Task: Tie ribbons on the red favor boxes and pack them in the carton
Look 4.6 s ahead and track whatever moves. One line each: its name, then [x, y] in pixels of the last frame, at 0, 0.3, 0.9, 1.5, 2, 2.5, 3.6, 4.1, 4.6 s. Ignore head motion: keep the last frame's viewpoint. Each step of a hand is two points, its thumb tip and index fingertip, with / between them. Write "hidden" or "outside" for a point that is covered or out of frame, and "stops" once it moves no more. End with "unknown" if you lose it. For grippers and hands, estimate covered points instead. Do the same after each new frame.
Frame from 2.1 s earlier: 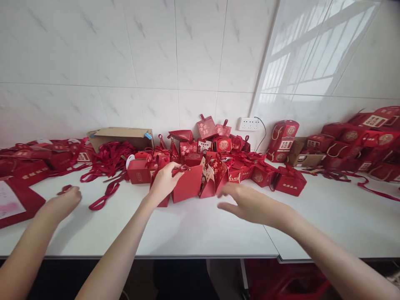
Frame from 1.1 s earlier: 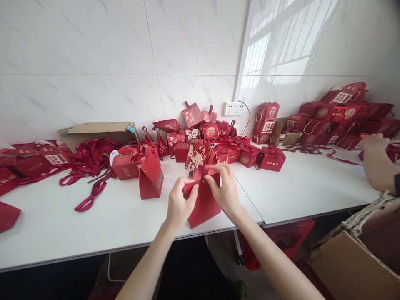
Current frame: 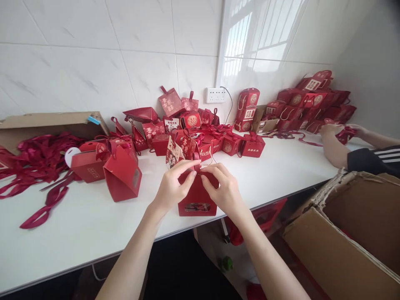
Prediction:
left hand: [195, 172]/[202, 163] [195, 173]/[201, 161] [193, 173]/[201, 162] [193, 174]/[202, 164] [193, 174]/[201, 164] [194, 174]/[203, 165] [193, 178]/[182, 155] [191, 200]/[180, 177] [196, 206]/[186, 182]

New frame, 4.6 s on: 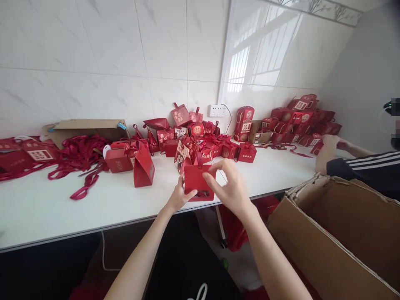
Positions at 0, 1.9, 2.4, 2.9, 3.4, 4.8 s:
red favor box with clear window: [199, 182] [208, 187] [230, 185] [272, 211] [285, 227] [282, 218]
left hand: [197, 191]/[190, 175] [200, 209]/[194, 181] [215, 198]/[204, 172] [266, 207]/[250, 181] [264, 238]/[250, 200] [264, 237]/[257, 222]

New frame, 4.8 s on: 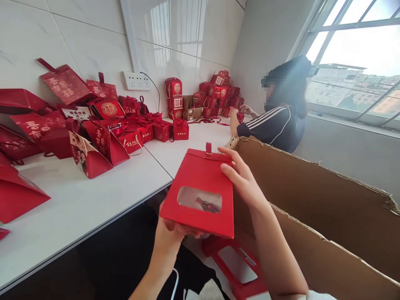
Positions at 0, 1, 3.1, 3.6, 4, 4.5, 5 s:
red favor box with clear window: [201, 192] [217, 169] [246, 165] [258, 167] [261, 171] [265, 172] [285, 163]
left hand: [183, 223]/[185, 203] [183, 179]/[195, 166] [235, 162]/[232, 171] [234, 181]/[235, 173] [236, 181]/[231, 177] [237, 182]/[232, 177] [233, 182]/[231, 177]
right hand: [220, 164]/[216, 150] [230, 146]/[227, 142] [252, 161]/[250, 162] [273, 162]/[268, 160] [274, 167]/[270, 164] [276, 169]/[271, 165] [287, 179]/[283, 172]

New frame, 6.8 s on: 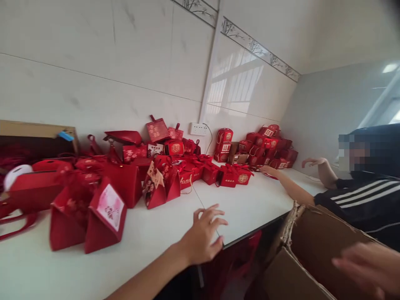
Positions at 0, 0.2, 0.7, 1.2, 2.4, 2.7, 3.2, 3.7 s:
red favor box with cartoon wedding couple: [154, 185] [154, 185] [155, 185] [183, 219] [191, 223] stops
left hand: [220, 237]/[227, 226] [174, 221]/[182, 213] [155, 220]/[161, 214] [182, 196]/[183, 191] [194, 197]/[197, 195] [195, 193]/[195, 193] [193, 192]/[197, 189] [192, 192]/[197, 189]

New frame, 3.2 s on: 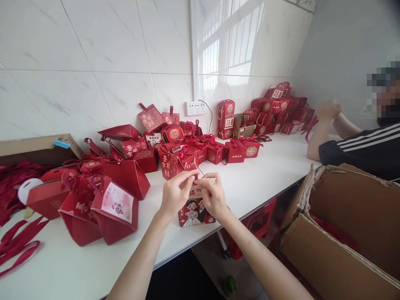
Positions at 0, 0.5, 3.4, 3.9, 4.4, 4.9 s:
red favor box with cartoon wedding couple: [196, 207] [196, 207] [198, 206] [197, 206] [198, 206] [217, 204]
left hand: [194, 176]/[199, 172] [193, 176]/[199, 172] [192, 186]/[200, 173] [192, 181]/[198, 172] [191, 180]/[189, 164] [204, 219]/[193, 192]

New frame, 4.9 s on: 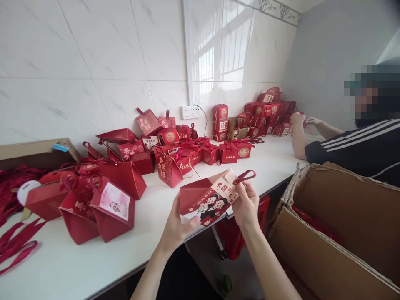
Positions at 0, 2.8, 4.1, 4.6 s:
red favor box with cartoon wedding couple: [209, 201] [268, 208] outside hidden
left hand: [197, 214]/[187, 190] [259, 220]/[242, 199] unknown
right hand: [239, 181]/[236, 182] [306, 191]/[303, 188] unknown

